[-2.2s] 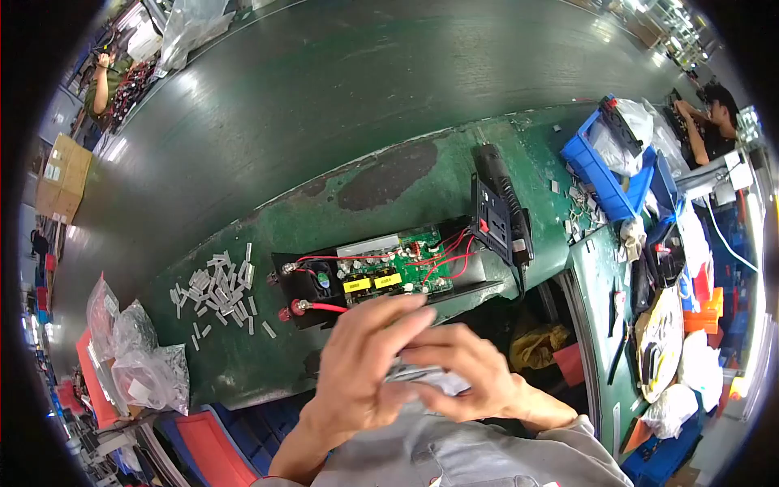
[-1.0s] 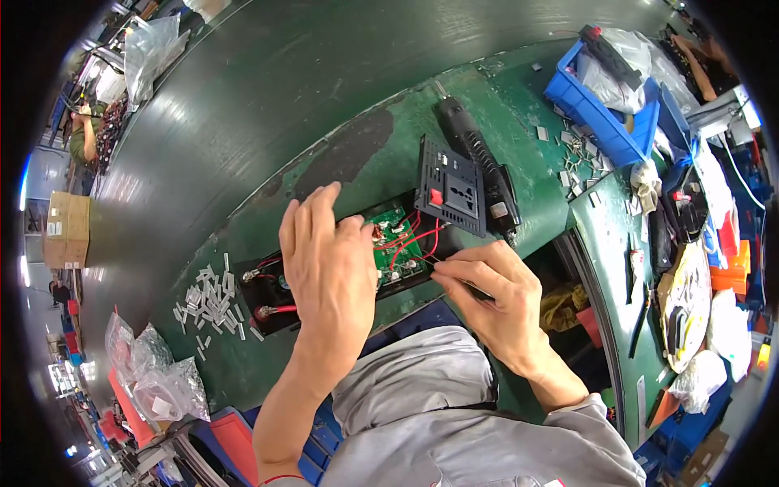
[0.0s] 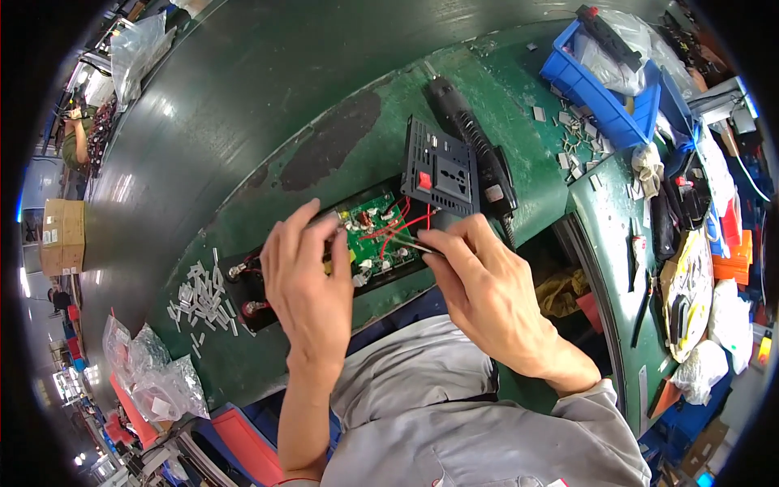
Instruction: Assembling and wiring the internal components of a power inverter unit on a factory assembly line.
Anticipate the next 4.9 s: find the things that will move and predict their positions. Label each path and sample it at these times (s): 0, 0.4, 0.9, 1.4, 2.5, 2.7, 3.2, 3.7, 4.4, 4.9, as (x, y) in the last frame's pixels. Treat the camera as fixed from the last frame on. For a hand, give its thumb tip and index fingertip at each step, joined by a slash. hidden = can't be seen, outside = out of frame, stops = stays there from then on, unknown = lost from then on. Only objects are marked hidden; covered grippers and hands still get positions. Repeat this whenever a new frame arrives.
black power inverter with open circuit board: (353, 250) (340, 254) (332, 253) (327, 254) (334, 248) (338, 245) (339, 244) (344, 247) (342, 252) (339, 252)
metal tweezers: (416, 246) (390, 232) (390, 232) (370, 229) (362, 226) (358, 226) (359, 225) (367, 230) (381, 233) (367, 231)
left hand: (335, 237)/(325, 226) (324, 218)/(313, 201) (315, 233)/(304, 206) (317, 235)/(307, 206) (322, 227)/(313, 206) (331, 228)/(312, 195) (328, 226)/(322, 201) (324, 227)/(318, 201) stops
right hand: (433, 264)/(424, 236) (399, 249)/(399, 226) (388, 238)/(388, 221) (390, 243)/(382, 223) (394, 246)/(376, 223) (388, 247)/(369, 221) (387, 245)/(372, 220) (391, 248)/(383, 225) (384, 239)/(376, 219) (388, 244)/(380, 224)

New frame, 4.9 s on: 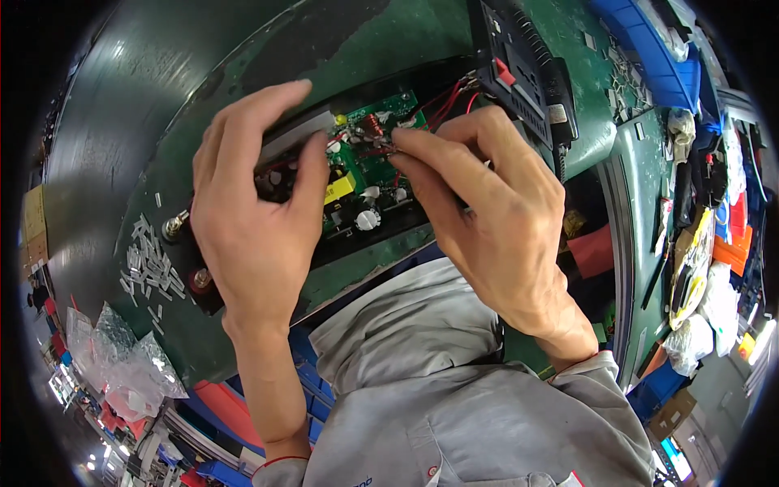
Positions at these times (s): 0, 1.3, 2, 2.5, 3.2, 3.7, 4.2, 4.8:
metal tweezers: (381, 145) (358, 130) (359, 135) (366, 137) (376, 145) (614, 111) (610, 96) (610, 96)
white glue tube: (666, 219) (666, 219) (666, 219) (666, 219) (666, 219) (666, 219) (660, 215) (425, 160)
right hand: (410, 165)/(405, 134) (415, 181)/(386, 124) (394, 164)/(387, 126) (403, 171)/(395, 135) (413, 181)/(410, 143) (610, 121)/(620, 103) (651, 219)/(661, 208) (445, 190)/(453, 153)

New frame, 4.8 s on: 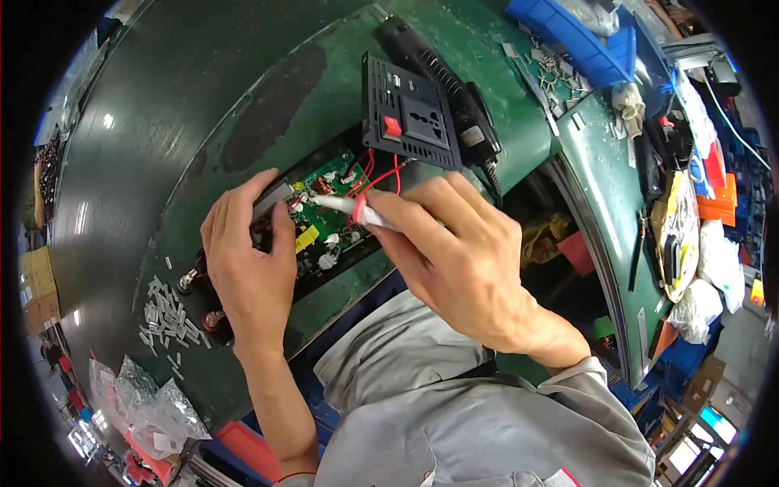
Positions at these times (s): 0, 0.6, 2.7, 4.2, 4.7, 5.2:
black power inverter with open circuit board: (307, 229) (306, 243) (56, 361) stops
white glue tube: (353, 209) (314, 198) hidden hidden hidden hidden
left hand: (271, 206)/(264, 177) (271, 212)/(265, 178) (193, 81)/(165, 65) (238, 135)/(227, 147) (265, 145)/(264, 170) (285, 122)/(277, 137)
right hand: (382, 227)/(373, 200) (350, 225)/(347, 205) (625, 168)/(627, 126) (237, 115)/(234, 95) (275, 104)/(287, 111) (276, 83)/(269, 80)

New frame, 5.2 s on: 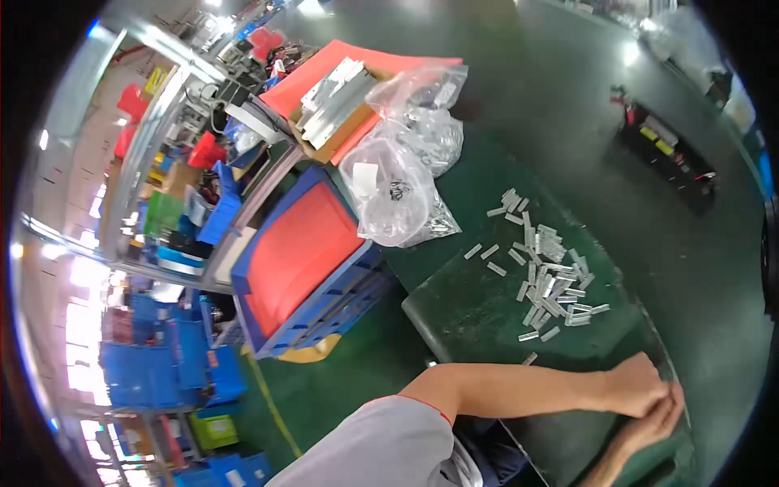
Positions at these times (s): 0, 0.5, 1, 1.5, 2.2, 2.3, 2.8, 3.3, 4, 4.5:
clear parts bag with square white label: (397, 195) (397, 195) (416, 188) (409, 195) (426, 209) (417, 200) (486, 266) (447, 253) (454, 239) (452, 241)
left hand: (646, 408)/(640, 399) (498, 288)/(477, 269) (399, 226)/(373, 199) (408, 249)/(374, 198) (432, 269)/(404, 215) (433, 258)/(407, 212) (440, 278)/(432, 223) (432, 237)/(422, 195) (433, 218)/(428, 190) (435, 220)/(423, 189)
right hand: (670, 398)/(674, 385) (663, 375)/(663, 365) (577, 283)/(587, 264) (435, 197)/(445, 174) (439, 186)/(432, 170) (423, 173)/(420, 156) (549, 305)/(549, 293) (480, 309)/(495, 284) (497, 278)/(500, 258) (501, 224)/(512, 201)

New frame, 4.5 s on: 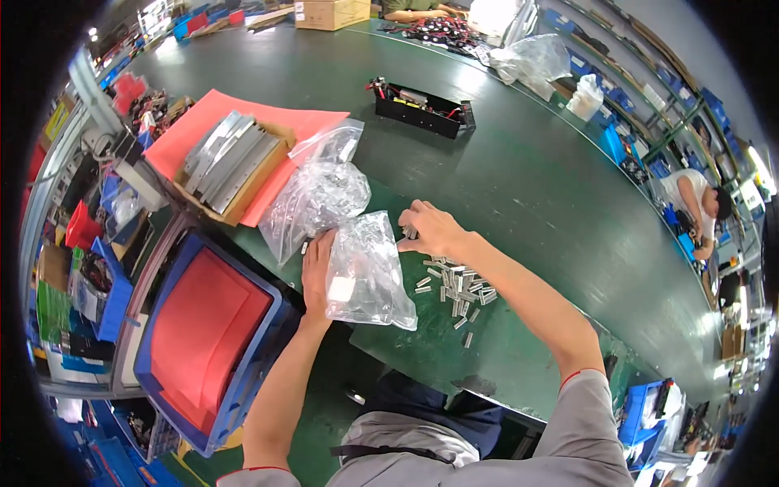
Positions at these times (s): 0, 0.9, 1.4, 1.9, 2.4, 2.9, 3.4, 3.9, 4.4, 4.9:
clear parts bag with square white label: (366, 274) (380, 272) (374, 271) (371, 273) (365, 274) (370, 276) (412, 277) (397, 275) stops
clear zip bag of metal parts: (316, 194) (316, 194) (316, 194) (316, 194) (316, 194) (316, 194) (316, 194) (316, 194) (296, 192) (320, 190)
left hand: (349, 259)/(335, 234) (342, 256)/(342, 230) (353, 258)/(335, 230) (352, 260)/(334, 232) (346, 261)/(331, 232) (340, 265)/(328, 235) (343, 283)/(350, 265) (350, 226)/(339, 236) (345, 210)/(323, 187) (270, 226)/(265, 222)
right hand: (400, 249)/(403, 228) (425, 235)/(424, 231) (447, 230)/(445, 227) (399, 228)/(400, 216) (449, 263)/(445, 255) (417, 291)/(420, 270) (465, 275)/(463, 259) (448, 285)/(452, 277) (493, 286)/(498, 267) (511, 356)/(513, 349)

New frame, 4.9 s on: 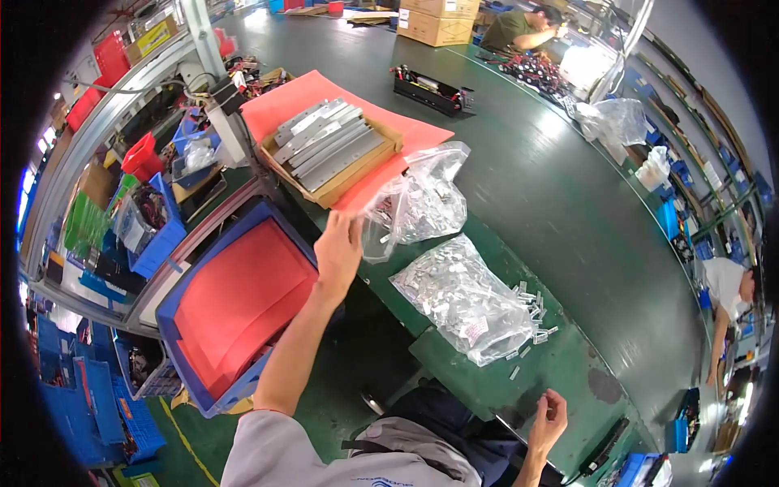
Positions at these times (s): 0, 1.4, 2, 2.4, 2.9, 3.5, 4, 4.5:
clear parts bag with square white label: (466, 301) (466, 301) (466, 301) (466, 301) (447, 289) (466, 298) (450, 283) (461, 293)
pile of small metal clips: (531, 317) (531, 317) (531, 317) (531, 317) (510, 310) (521, 316) stops
left hand: (358, 222)/(354, 216) (411, 174)/(411, 159) outside (528, 384)/(555, 362) (421, 267)/(424, 272) (423, 271)/(405, 252) (420, 231)/(404, 231) (417, 226)/(404, 225)
right hand: (539, 399)/(543, 393) (519, 399)/(524, 393) (532, 415)/(538, 409) (505, 385)/(540, 365) (499, 320)/(536, 298) (491, 337)/(508, 306) (472, 295)/(474, 283) (480, 315)/(488, 313)

